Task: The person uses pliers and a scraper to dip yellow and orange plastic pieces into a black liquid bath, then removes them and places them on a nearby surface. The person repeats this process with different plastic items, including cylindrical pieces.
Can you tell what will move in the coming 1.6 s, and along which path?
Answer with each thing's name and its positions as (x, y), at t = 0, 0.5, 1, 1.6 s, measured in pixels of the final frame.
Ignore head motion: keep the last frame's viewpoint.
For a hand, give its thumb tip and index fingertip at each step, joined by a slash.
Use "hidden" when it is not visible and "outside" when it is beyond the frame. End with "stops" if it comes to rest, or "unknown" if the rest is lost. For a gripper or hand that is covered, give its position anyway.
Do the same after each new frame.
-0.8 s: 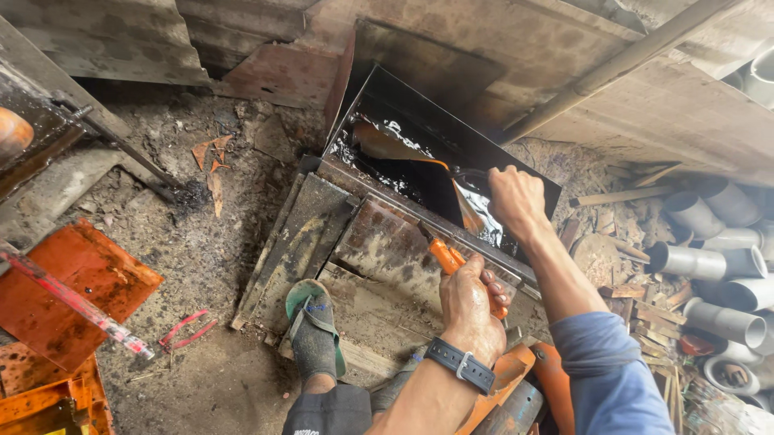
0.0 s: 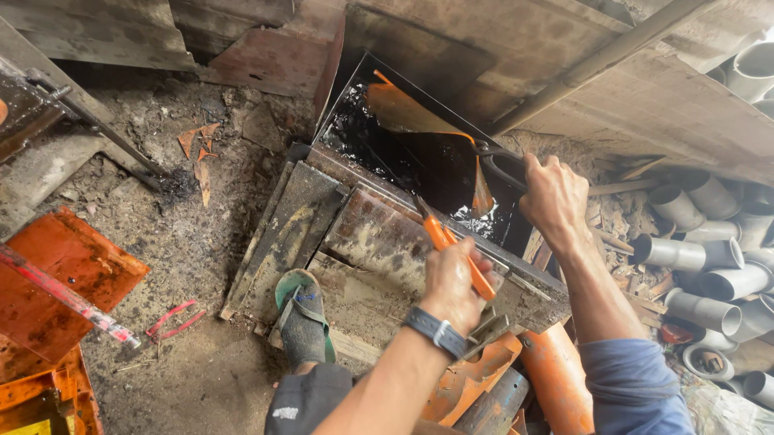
orange-handled pliers: (445, 242) (417, 197) (410, 197) (429, 208)
black metal tongs: (507, 167) (510, 185) (534, 198) (548, 209)
curved orange plastic sheet: (433, 139) (440, 160) (456, 165) (469, 172)
left hand: (466, 241)/(471, 248) (429, 200)/(426, 200) (422, 207)/(415, 200) (441, 225)/(429, 209)
right hand: (536, 191)/(530, 157) (547, 213)/(539, 176) (576, 229)/(564, 194) (594, 249)/(580, 209)

